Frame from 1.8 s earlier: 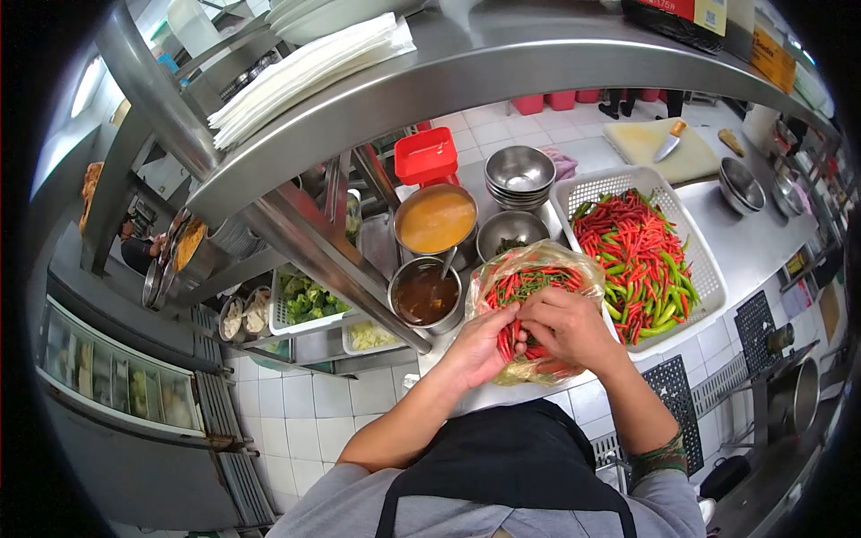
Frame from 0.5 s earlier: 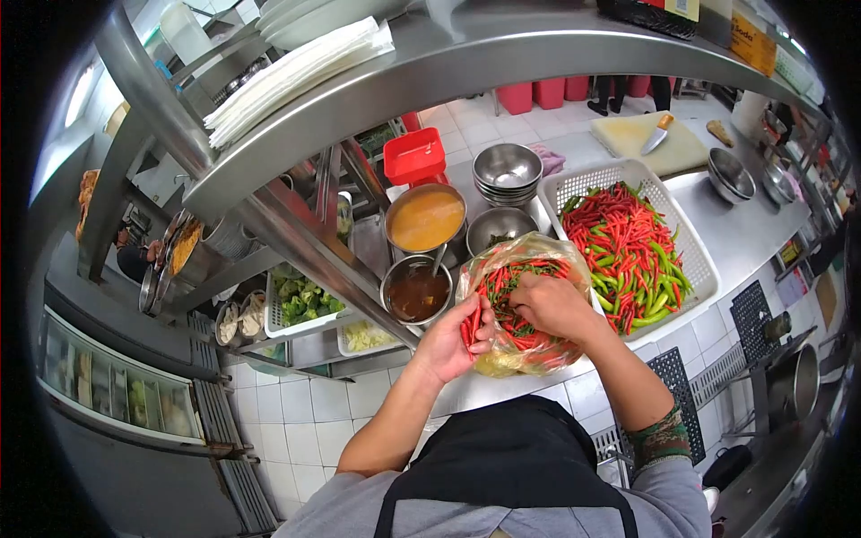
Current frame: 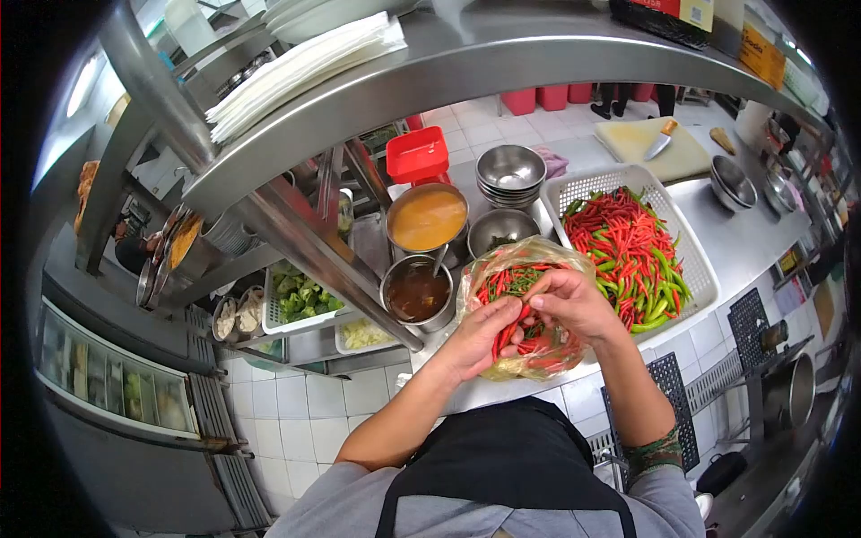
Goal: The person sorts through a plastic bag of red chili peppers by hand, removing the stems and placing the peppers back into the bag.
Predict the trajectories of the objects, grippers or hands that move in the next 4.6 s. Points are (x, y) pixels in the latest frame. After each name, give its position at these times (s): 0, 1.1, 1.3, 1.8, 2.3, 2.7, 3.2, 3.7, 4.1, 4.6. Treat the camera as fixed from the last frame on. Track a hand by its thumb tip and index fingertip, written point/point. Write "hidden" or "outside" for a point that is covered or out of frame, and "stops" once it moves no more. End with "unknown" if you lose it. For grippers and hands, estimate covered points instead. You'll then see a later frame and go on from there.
handful of red chili peppers: (506, 334) (475, 324) (491, 319) (496, 337) (467, 338) (492, 338) (471, 331) (474, 318) (504, 308) (462, 327)
left hand: (515, 302)/(526, 309) (479, 291)/(487, 295) (497, 289)/(506, 294) (510, 308)/(519, 318) (486, 343)/(495, 336) (498, 307)/(509, 320) (479, 298)/(490, 297) (486, 287)/(492, 285) (526, 295)/(529, 293) (468, 295)/(479, 294)
right hand: (533, 301)/(531, 302) (535, 300)/(537, 289) (536, 293)/(542, 285) (530, 288)/(533, 282) (523, 321)/(527, 314) (530, 323)/(530, 314) (522, 303)/(523, 290) (528, 294)/(531, 296) (549, 275)/(552, 273) (505, 332)/(511, 327)

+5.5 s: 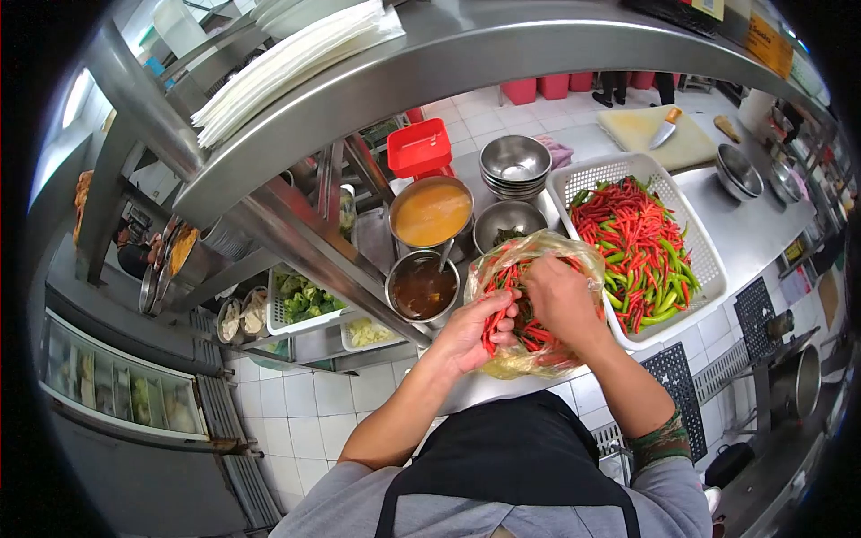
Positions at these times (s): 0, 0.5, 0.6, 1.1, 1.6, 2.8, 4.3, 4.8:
handful of red chili peppers: (492, 328) (481, 333) (487, 333) (484, 338) (483, 341) (490, 351) hidden hidden
left hand: (505, 295)/(514, 295) (492, 304)/(498, 299) (498, 304)/(506, 302) (497, 307)/(501, 308) (492, 309)/(497, 309) (513, 325)/(514, 329) (670, 257)/(674, 238) (636, 279)/(640, 255)
right hand: (533, 281)/(536, 281) (542, 295)/(543, 291) (544, 299)/(545, 293) (548, 298)/(549, 290) (546, 342)/(547, 335) (522, 322)/(529, 324) (688, 285)/(686, 278) (687, 277)/(686, 270)

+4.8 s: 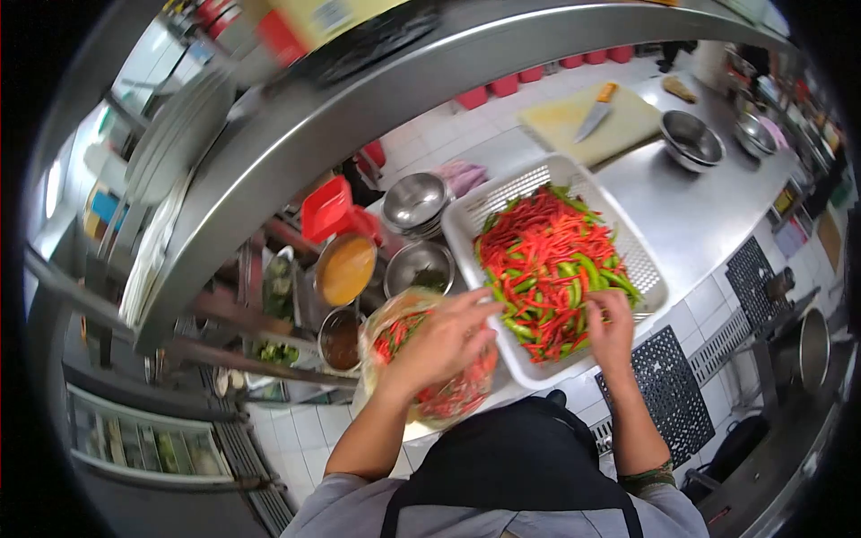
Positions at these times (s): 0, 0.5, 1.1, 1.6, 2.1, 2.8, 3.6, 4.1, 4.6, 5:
handful of red chili peppers: hidden hidden hidden hidden hidden (382, 370) (385, 361) (377, 361) (368, 360) (390, 384)
plastic bag of red chili peppers: (428, 358) (426, 357) (410, 360) (393, 361) stops
left hand: (491, 336)/(499, 307) (407, 402)/(410, 391) (395, 361)/(389, 329) (393, 370)/(404, 368) (361, 352)/(374, 356) (380, 351)/(401, 346) (384, 341)/(400, 338) (365, 335)/(389, 334) (354, 333)/(379, 331) (390, 354)/(402, 356)
right hand: (594, 306)/(592, 297) (444, 355)/(445, 344) (434, 333)/(432, 322) (406, 357)/(410, 353) (430, 353)/(434, 340) (408, 358)/(405, 345) (375, 364)/(373, 361) (430, 372)/(444, 363) (420, 363)/(427, 354) (393, 365)/(397, 363)

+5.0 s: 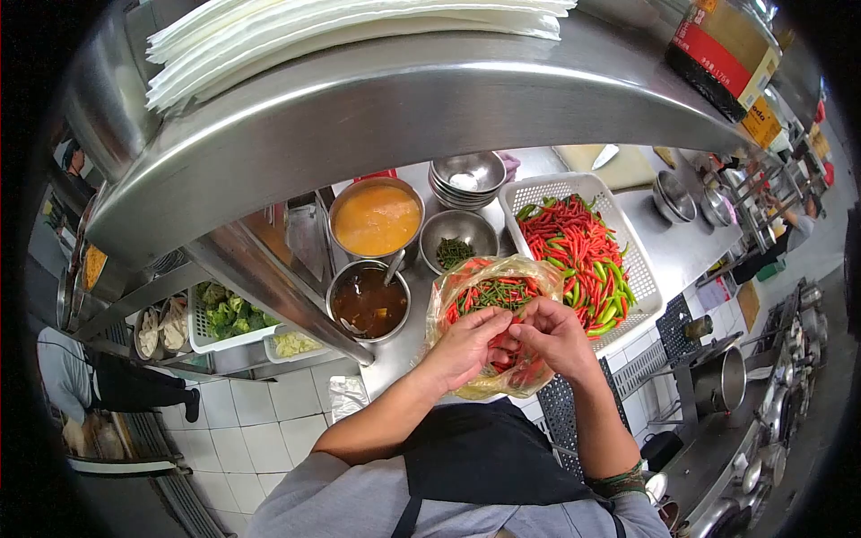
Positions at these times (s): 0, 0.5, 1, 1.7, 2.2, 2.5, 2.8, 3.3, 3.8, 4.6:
handful of red chili peppers: (495, 350) (488, 344) (466, 323) (484, 351) (465, 322) (467, 333) (484, 342) (492, 355) (481, 315) (491, 352)
left hand: (504, 315)/(515, 317) (499, 308)/(508, 316) (468, 284)/(483, 296) (505, 316)/(508, 335) (466, 290)/(484, 298) (474, 300)/(488, 308) (496, 310)/(505, 315) (508, 338)/(516, 350) (490, 286)/(496, 284) (507, 321)/(512, 330)
right hand: (516, 326)/(519, 323) (518, 313)/(520, 308) (527, 334)/(531, 328) (526, 326)/(527, 322) (508, 350)/(498, 339) (524, 320)/(516, 307) (518, 331)/(510, 322) (516, 318)/(517, 328) (527, 282)/(524, 275) (523, 350)/(523, 338)

